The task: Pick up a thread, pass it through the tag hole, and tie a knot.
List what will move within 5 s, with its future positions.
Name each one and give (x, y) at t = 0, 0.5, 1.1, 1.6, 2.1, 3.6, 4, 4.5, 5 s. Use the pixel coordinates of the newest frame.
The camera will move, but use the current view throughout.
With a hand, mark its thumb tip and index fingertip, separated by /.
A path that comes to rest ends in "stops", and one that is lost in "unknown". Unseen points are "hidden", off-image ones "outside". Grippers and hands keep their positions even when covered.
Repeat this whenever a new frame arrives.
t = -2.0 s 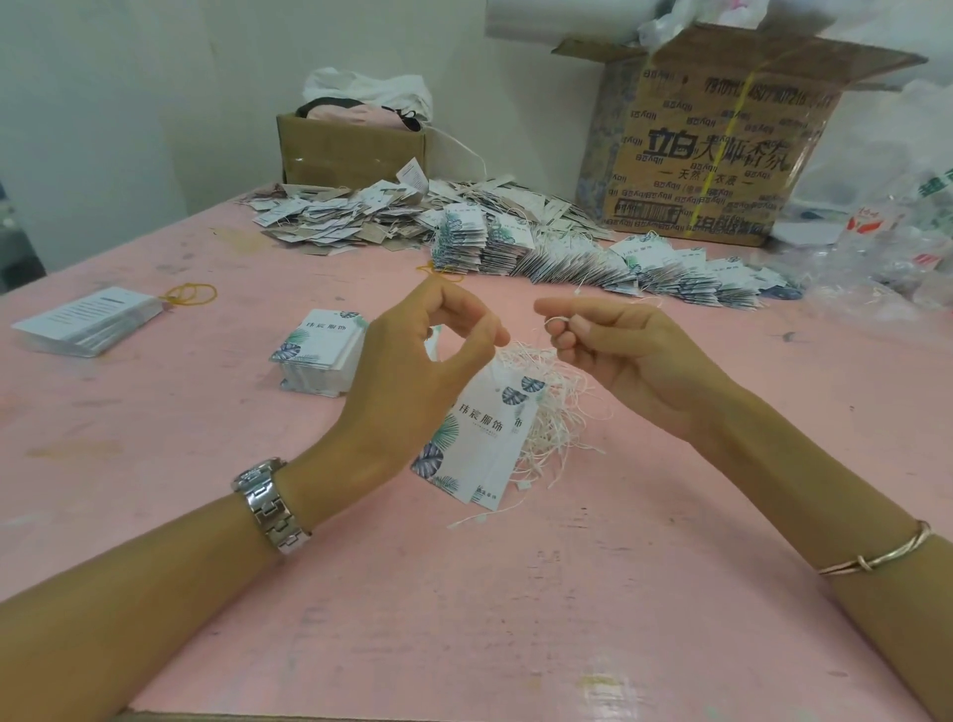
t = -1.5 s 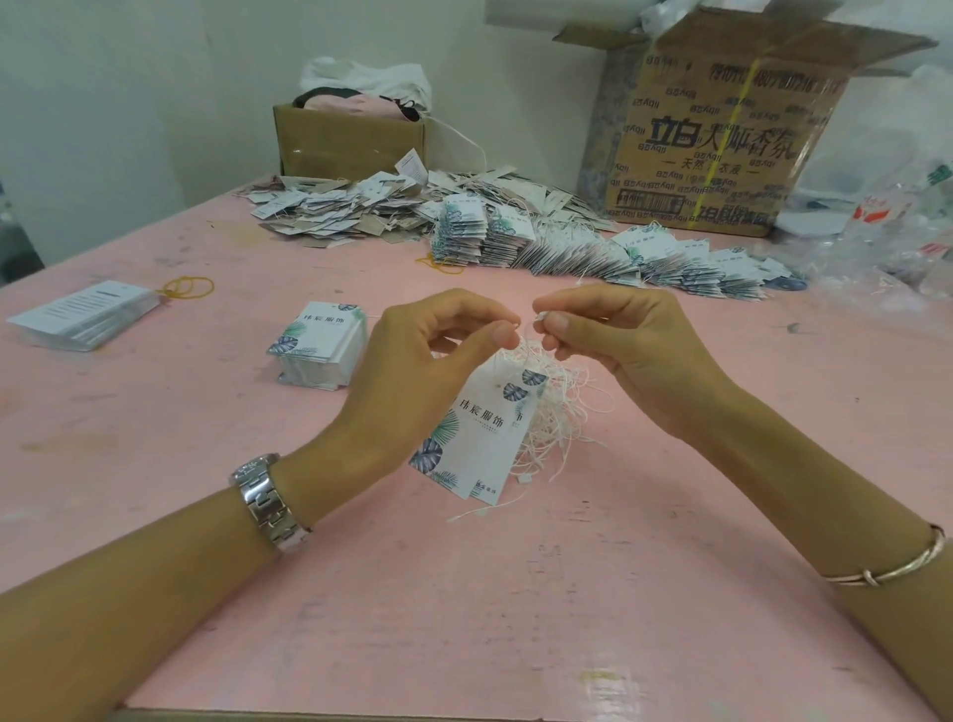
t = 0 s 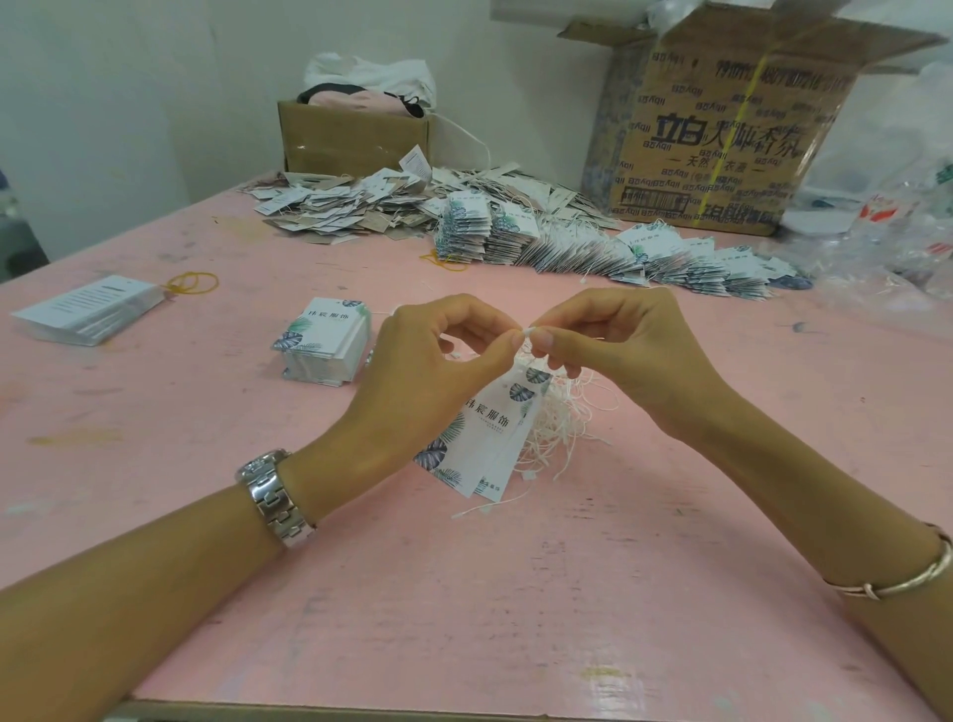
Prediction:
leaf-print tag pair with white thread: (487, 426) (490, 430) (496, 430) (495, 430) (474, 413) (494, 344) (599, 292) (660, 307) (661, 317)
left hand: (527, 333)/(525, 340) (531, 360)/(525, 360) (520, 362)/(515, 365) (524, 354)/(514, 358) (482, 273)/(483, 279) (367, 235)/(375, 235) (473, 289)/(472, 273) (494, 311)/(497, 295) (497, 321)/(504, 309)
right hand: (539, 339)/(533, 337) (540, 362)/(536, 359) (526, 363)/(531, 361) (525, 356)/(527, 355) (504, 355)/(519, 310) (509, 352)/(510, 339) (613, 293)/(607, 285) (682, 309)/(676, 296) (685, 318)/(675, 311)

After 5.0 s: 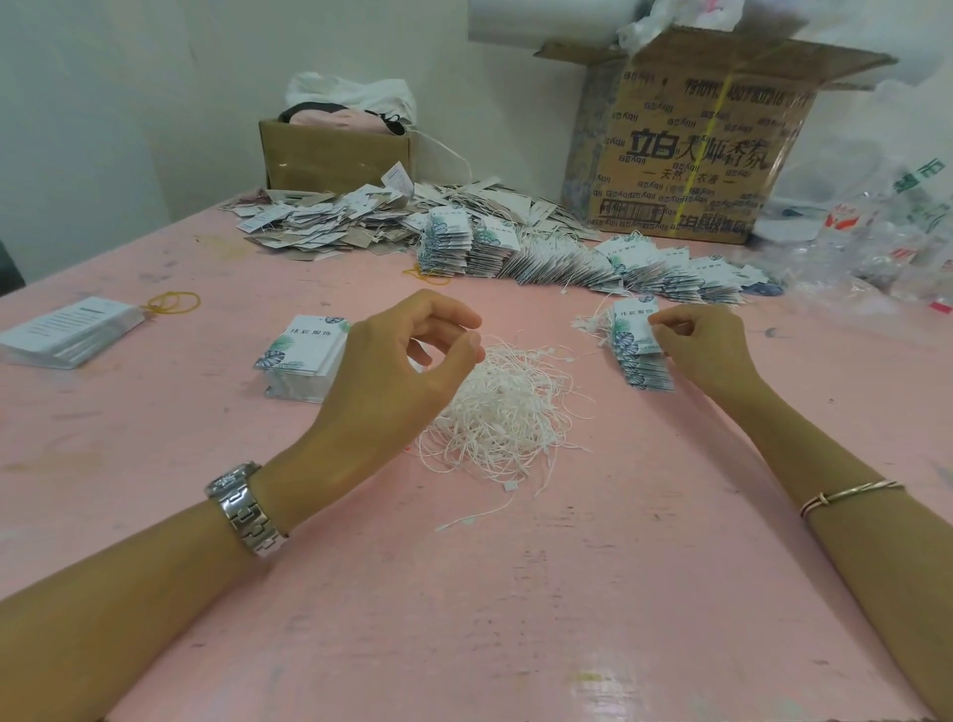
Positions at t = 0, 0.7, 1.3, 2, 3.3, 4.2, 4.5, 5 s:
white tag thread: hidden hidden hidden (525, 351) (529, 292) (528, 374) (510, 359) (520, 345)
left hand: (476, 336)/(481, 325) (480, 346)/(487, 337) (480, 352)/(486, 344) (488, 343)/(491, 316) (457, 297)/(476, 323) (522, 369)/(520, 346) (512, 362)/(506, 353) (434, 349)/(418, 310)
right hand: (661, 327)/(651, 320) (596, 345)/(664, 307) (605, 337)/(654, 300) (526, 334)/(526, 345) (611, 260)/(605, 293) (512, 356)/(550, 382) (508, 356)/(502, 377) (527, 348)/(523, 351)

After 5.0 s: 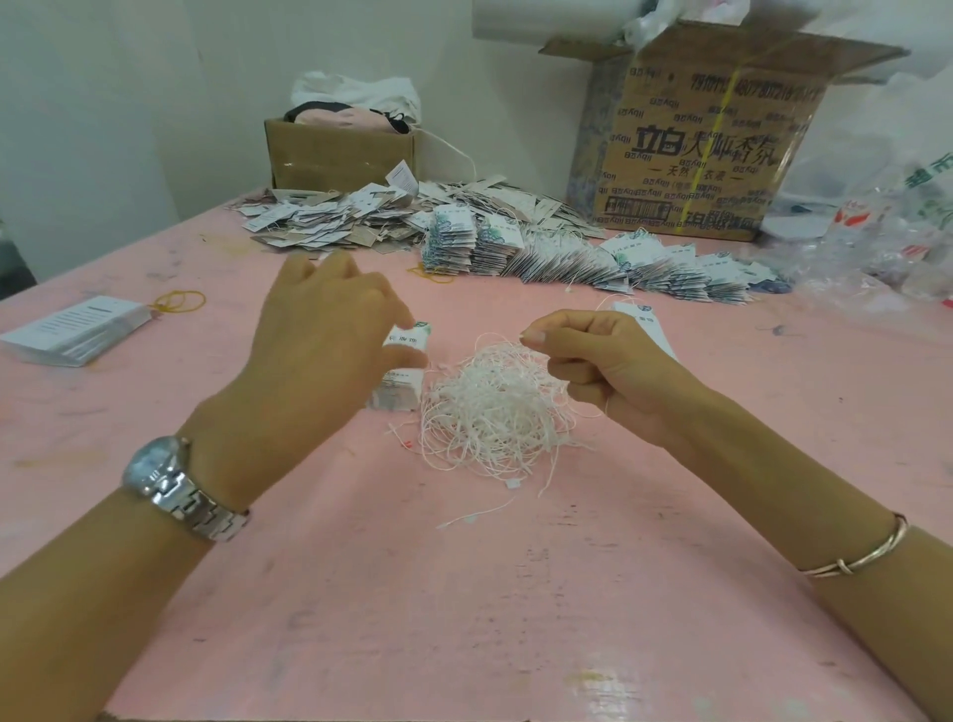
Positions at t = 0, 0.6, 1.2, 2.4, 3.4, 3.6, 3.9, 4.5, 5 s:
white tag thread: (523, 342) (512, 354) (507, 360) (516, 352) (510, 352) (512, 348) (510, 354) (503, 368) (501, 369)
large leaf-print paper tag: (405, 342) (407, 351) (416, 354) (507, 363) (493, 363) (497, 353) (510, 355) (485, 368) (484, 366)
small leaf-print paper tag: hidden hidden hidden (314, 336) (316, 294) (407, 298) (468, 338) (483, 347) (480, 344)
left hand: (437, 346)/(421, 308) (396, 369)/(385, 354) (404, 373)/(399, 366) (328, 326)/(257, 356) (320, 251)/(311, 280) (406, 278)/(408, 289) (466, 323)/(456, 331) (479, 333)/(467, 340) (482, 331)/(478, 337)
right hand: (530, 346)/(525, 348) (514, 359)/(517, 363) (507, 367)/(516, 370) (516, 354)/(526, 357) (511, 355)/(519, 359) (514, 346)/(520, 351) (513, 350)/(521, 358) (502, 369)/(505, 374) (500, 367)/(505, 375)

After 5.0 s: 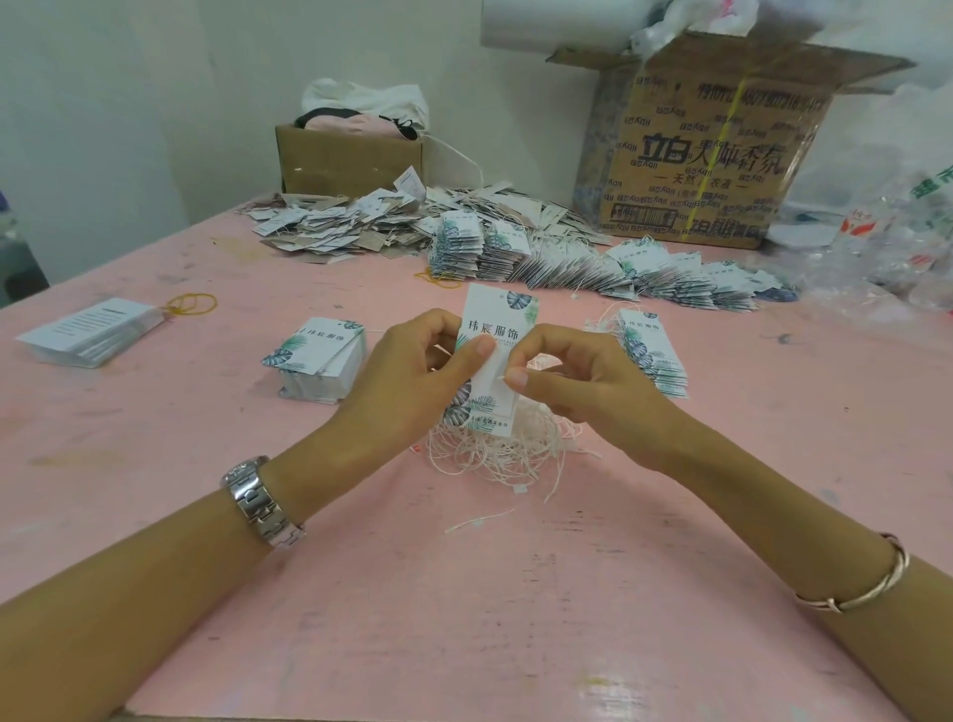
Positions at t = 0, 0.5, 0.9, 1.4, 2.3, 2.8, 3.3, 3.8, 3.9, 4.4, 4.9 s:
white tag thread: (509, 375) (509, 379) (509, 382) (567, 299) hidden hidden hidden (539, 357) (539, 346) (560, 341) (542, 350)
large leaf-print paper tag: (493, 372) (490, 372) (490, 371) (511, 382) (516, 403) (520, 420) (517, 428) (505, 409) (498, 407) (495, 420) (500, 426)
small leaf-print paper tag: (491, 351) (491, 350) (491, 349) (513, 363) (519, 385) (515, 403) (511, 412) (499, 399) (493, 397) (497, 413) (501, 419)
left hand: (491, 337)/(486, 343) (492, 336)/(486, 341) (494, 335)/(489, 341) (513, 352)/(513, 361) (526, 360)/(505, 333) (531, 338)/(531, 327) (528, 338)/(527, 334) (508, 348)/(498, 349) (507, 342)/(494, 343) (492, 324)/(488, 324) (520, 344)/(522, 323)
right hand: (508, 374)/(514, 381) (511, 379)/(516, 384) (506, 380)/(511, 385) (564, 307)/(568, 308) (545, 354)/(547, 339) (539, 355)/(534, 347) (533, 362)/(536, 359) (552, 355)/(541, 367) (566, 342)/(550, 349) (598, 309)/(572, 306) (562, 333)/(545, 333)

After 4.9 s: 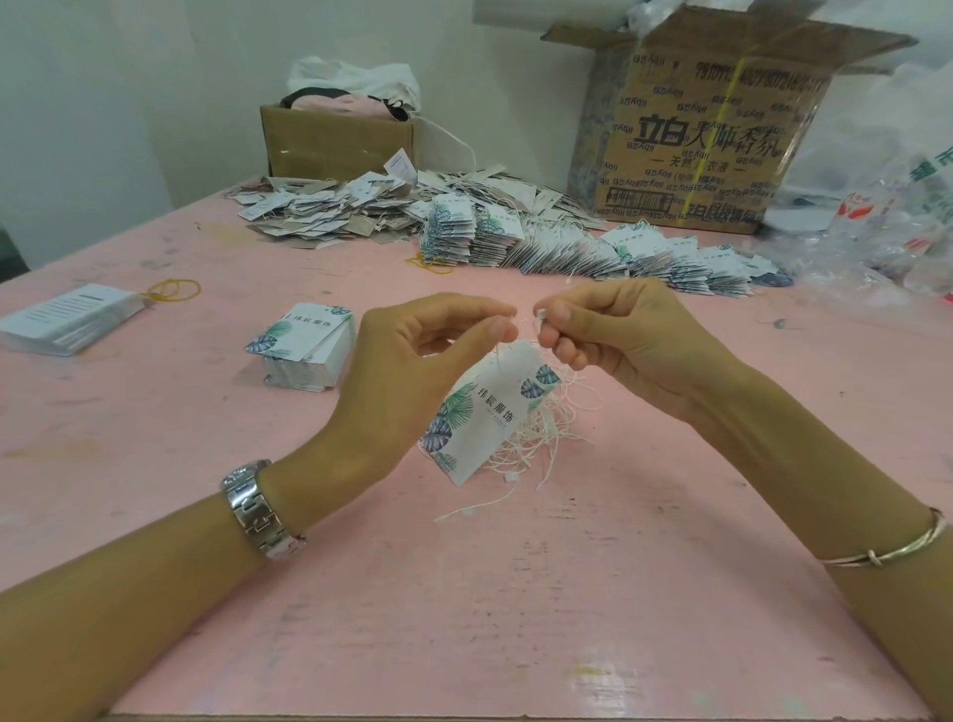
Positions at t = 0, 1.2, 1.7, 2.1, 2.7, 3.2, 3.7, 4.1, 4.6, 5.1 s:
white tag thread: (533, 333) (517, 341) (515, 344) (511, 351) (503, 354) (530, 324) (560, 296) (536, 332) hidden hidden
large leaf-print paper tag: (490, 412) (485, 421) (485, 423) (487, 424) (485, 424) (477, 422) (491, 421) (491, 363) (462, 346) (477, 337)
small leaf-print paper tag: (491, 405) (488, 414) (488, 415) (490, 417) (488, 416) (479, 413) (499, 403) (488, 338) (452, 329) (470, 323)
left hand: (510, 327)/(513, 305) (502, 329)/(510, 331) (512, 335)/(512, 338) (511, 348)/(509, 352) (504, 350)/(503, 358) (508, 330)/(513, 318) (506, 357)/(514, 362) (474, 303)/(489, 310) (420, 281)/(425, 292) (431, 284)/(436, 291)
right hand: (554, 316)/(536, 316) (530, 325)/(524, 332) (523, 330)/(522, 337) (514, 341)/(517, 348) (506, 349)/(512, 355) (545, 310)/(541, 326) (580, 274)/(575, 279) (542, 327)/(535, 335) (498, 349)/(514, 325) (515, 355)/(513, 338)

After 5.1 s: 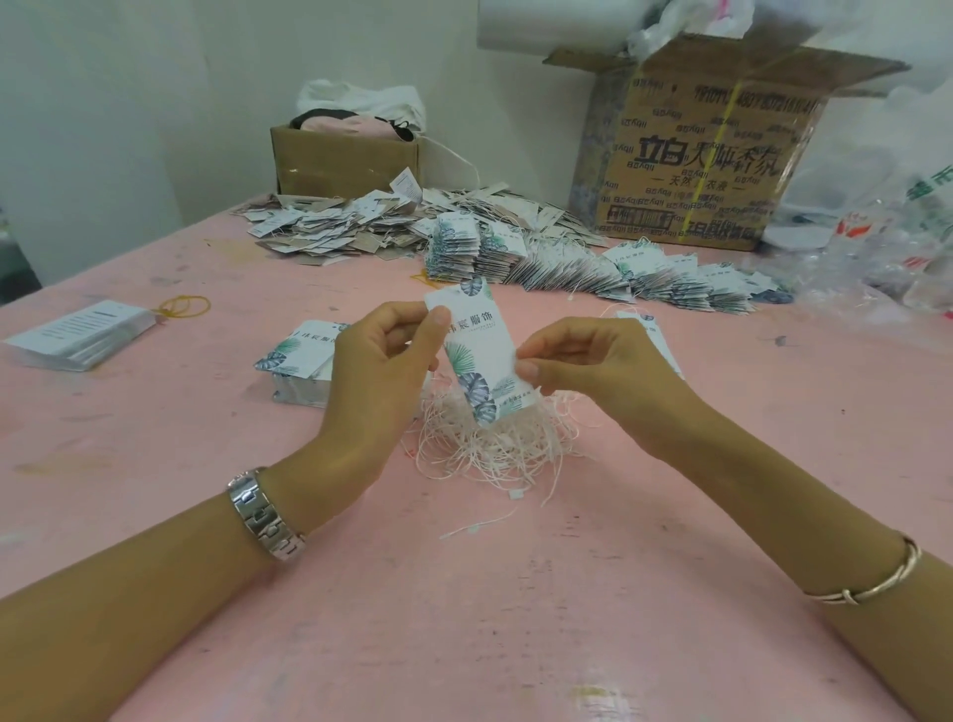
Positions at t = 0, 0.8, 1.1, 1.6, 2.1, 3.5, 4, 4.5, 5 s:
large leaf-print paper tag: (484, 359) (650, 343) (646, 343) (653, 339) stops
small leaf-print paper tag: (478, 345) (647, 337) (643, 337) (650, 334) stops
white tag thread: hidden hidden hidden hidden (514, 390) (515, 346) (525, 304) (518, 332) (501, 345)
left hand: (438, 304)/(443, 311) (434, 307)/(457, 317) (440, 314)/(461, 322) (481, 348)/(479, 343) (483, 359)/(490, 348) (489, 325)/(492, 331) (457, 307)/(466, 321) (463, 306)/(463, 315) (489, 338)/(500, 348)
right hand: (520, 374)/(518, 357) (674, 349)/(673, 338) (668, 353)/(665, 348) (543, 364)/(541, 365) (514, 389)/(515, 390) (536, 352)/(538, 353) (595, 299)/(590, 309) (583, 347)/(576, 355) (514, 349)/(504, 342)

